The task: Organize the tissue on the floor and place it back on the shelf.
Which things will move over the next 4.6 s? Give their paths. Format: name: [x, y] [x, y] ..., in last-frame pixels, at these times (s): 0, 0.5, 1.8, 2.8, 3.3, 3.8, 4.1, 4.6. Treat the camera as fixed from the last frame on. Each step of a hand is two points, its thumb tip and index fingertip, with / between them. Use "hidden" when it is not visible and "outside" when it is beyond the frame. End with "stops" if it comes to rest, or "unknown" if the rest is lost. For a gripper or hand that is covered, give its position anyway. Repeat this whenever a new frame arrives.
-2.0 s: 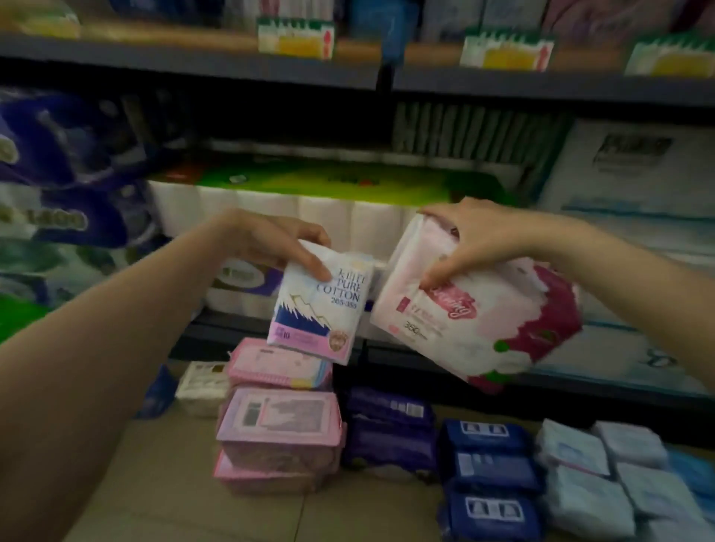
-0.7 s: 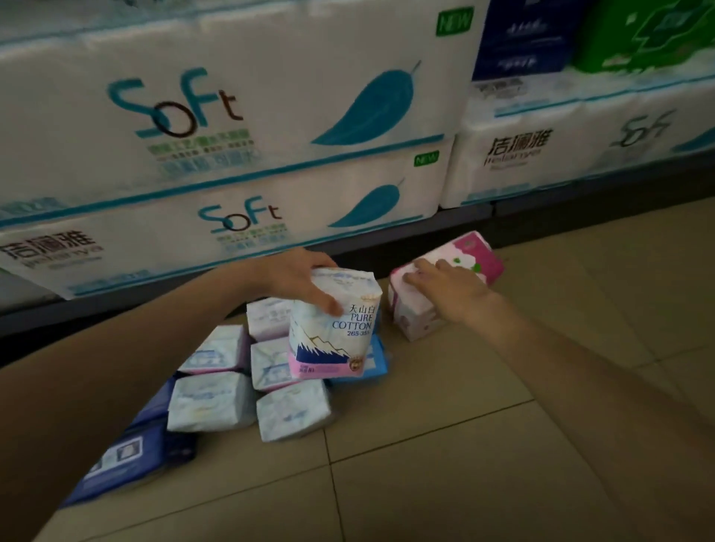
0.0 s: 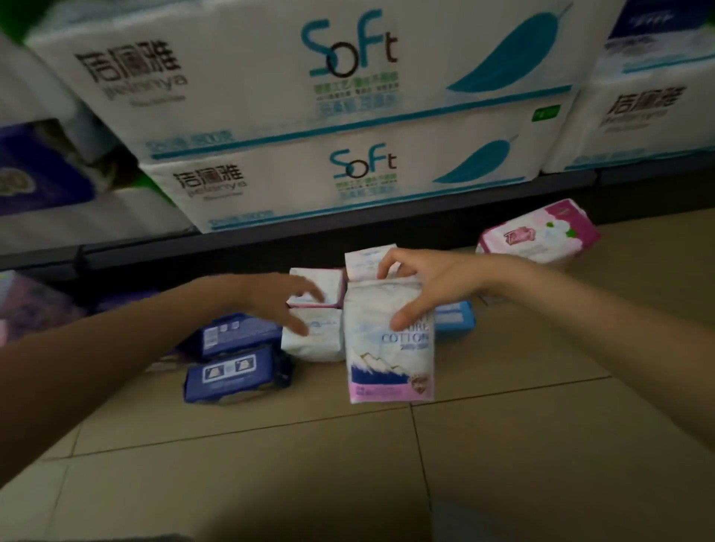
white Pure Cotton pack with mountain print: [390, 341] [319, 362] hidden hidden hidden hidden hidden [309, 365]
pink handbag-print pack: hidden hidden outside outside outside hidden hidden [131, 300]
purple pad pack: hidden hidden outside outside outside hidden hidden [301, 254]
left hand: [308, 334]/[324, 301] [232, 345]/[255, 316] unknown
right hand: [388, 324]/[374, 278] [322, 370]/[305, 334] outside unknown

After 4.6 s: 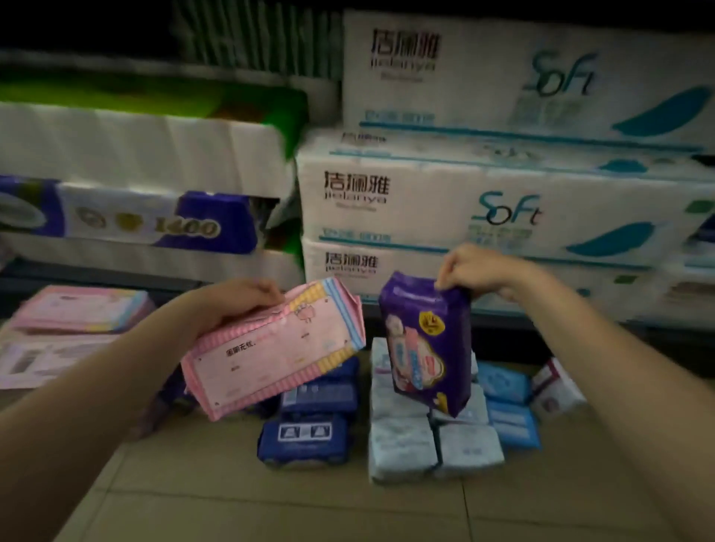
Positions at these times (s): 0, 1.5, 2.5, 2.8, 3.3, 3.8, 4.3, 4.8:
pink handbag-print pack: [276, 348] [82, 452] outside outside [102, 458] [12, 378] [88, 434] [21, 499]
purple pad pack: [428, 343] [221, 442] [185, 475] [208, 424] [226, 434] stops
left hand: [276, 304]/[278, 312] [45, 414]/[60, 416] outside [8, 475]/outside [75, 416]/[67, 428] outside/[53, 383] [48, 408]/[64, 403] outside/[23, 425]
right hand: [442, 290]/[446, 292] [186, 432]/[187, 397] [174, 503]/[178, 415] [219, 447]/[176, 412] [126, 407]/[130, 381] [140, 270]/[135, 259] [115, 412]/[70, 368] [65, 495]/[48, 451]

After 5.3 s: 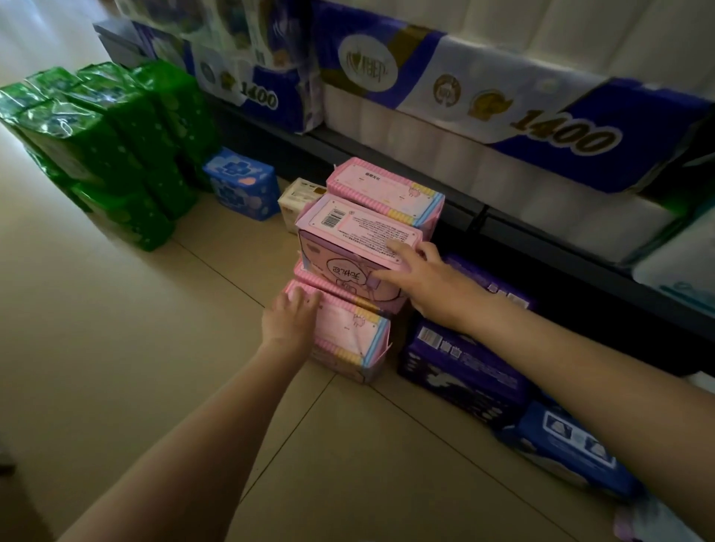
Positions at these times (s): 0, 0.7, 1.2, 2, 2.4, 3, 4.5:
small beige pack: hidden hidden hidden hidden hidden outside [370, 180]
left hand: [307, 338]/[317, 286] outside unknown
right hand: [411, 290]/[371, 264] outside unknown

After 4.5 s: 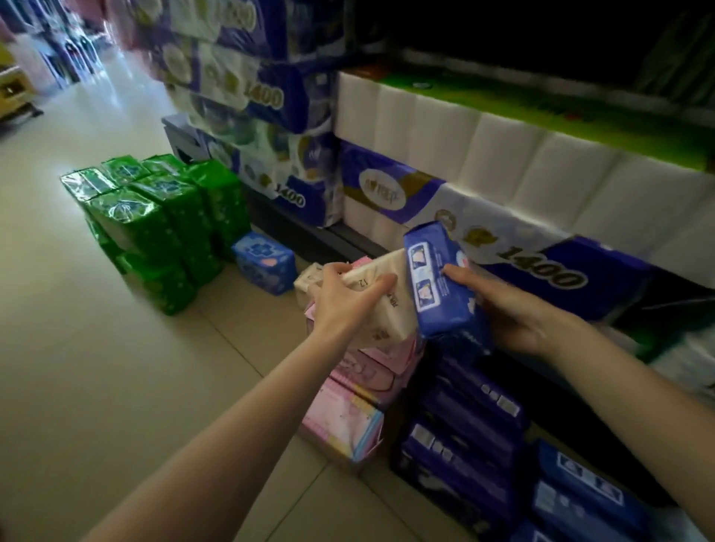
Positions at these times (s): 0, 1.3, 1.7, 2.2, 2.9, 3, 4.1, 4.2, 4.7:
small beige pack: [378, 300] [299, 305] stops
dark blue pad pack: [445, 288] [357, 262] [451, 294] [611, 519] outside outside hidden hidden hidden
left hand: [392, 271]/[353, 264] [314, 253]/[304, 244] [423, 276]/[420, 262] [509, 468]/[515, 422] [487, 502]/[522, 459] [486, 501]/[518, 458] outside outside outside
right hand: [437, 277]/[424, 277] [343, 280]/[370, 229] [447, 283]/[450, 260] [595, 507]/[595, 466] outside/[548, 511] outside/[558, 504] outside outside outside

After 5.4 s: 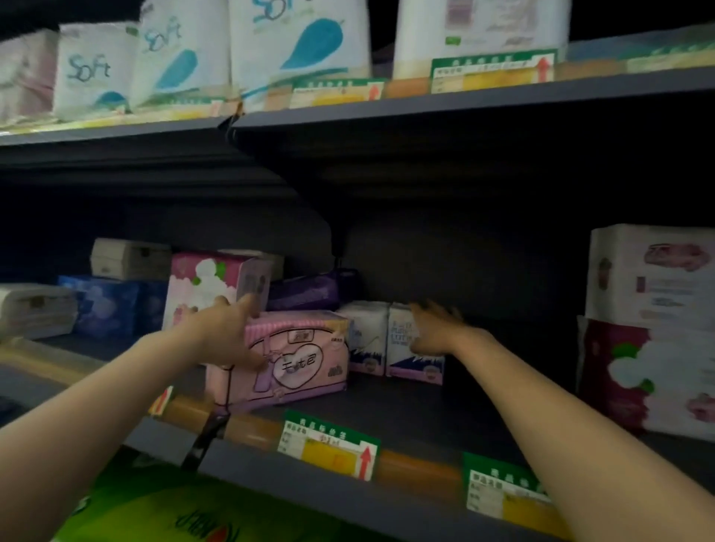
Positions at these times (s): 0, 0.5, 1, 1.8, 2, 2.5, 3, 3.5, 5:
pink handbag-print pack: [281, 360] [281, 355] outside hidden hidden hidden hidden hidden hidden
white Pure Cotton pack with mountain print: [416, 343] [387, 318] [182, 305] outside outside outside hidden hidden hidden
left hand: [265, 363]/[255, 309] [284, 348]/[262, 301] outside unknown
right hand: [409, 345]/[405, 304] [371, 326]/[383, 270] [160, 296]/[214, 235] outside outside outside unknown

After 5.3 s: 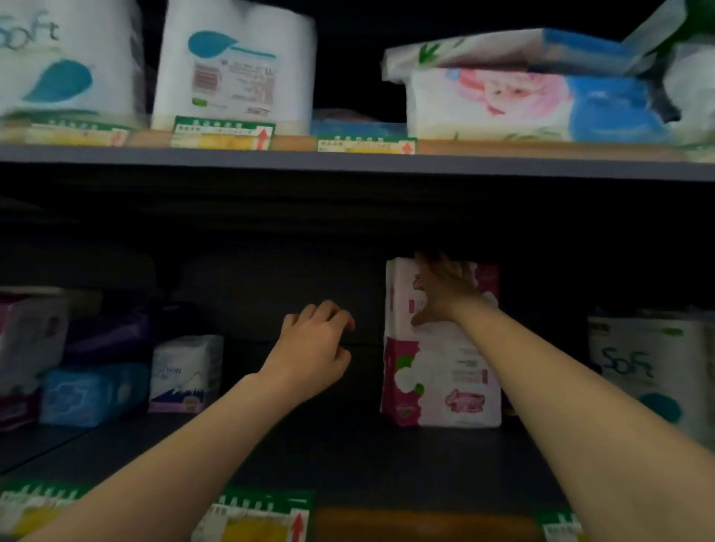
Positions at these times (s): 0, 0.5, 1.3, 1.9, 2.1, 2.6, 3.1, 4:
white and magenta cotton-flower pack: [441, 300] [518, 398] [528, 405] [361, 401] [355, 397] [284, 413] [296, 404] [257, 403]
white and magenta cotton-flower pack: [442, 382] [442, 382] [442, 382] [442, 382] [442, 382] [442, 382] [447, 390] [426, 371]
left hand: [349, 339]/[357, 315] [407, 369]/[375, 282] [462, 440]/[437, 334] [309, 417]/[306, 311] [308, 402]/[301, 304] [327, 425]/[338, 341] [354, 404]/[350, 340] [271, 406]/[230, 343]
right hand: [412, 322]/[419, 248] [430, 344]/[412, 266] [468, 364]/[503, 305] [349, 379]/[410, 284] [348, 399]/[401, 291] [400, 340]/[395, 322] [408, 386]/[413, 323] [380, 379]/[386, 269]

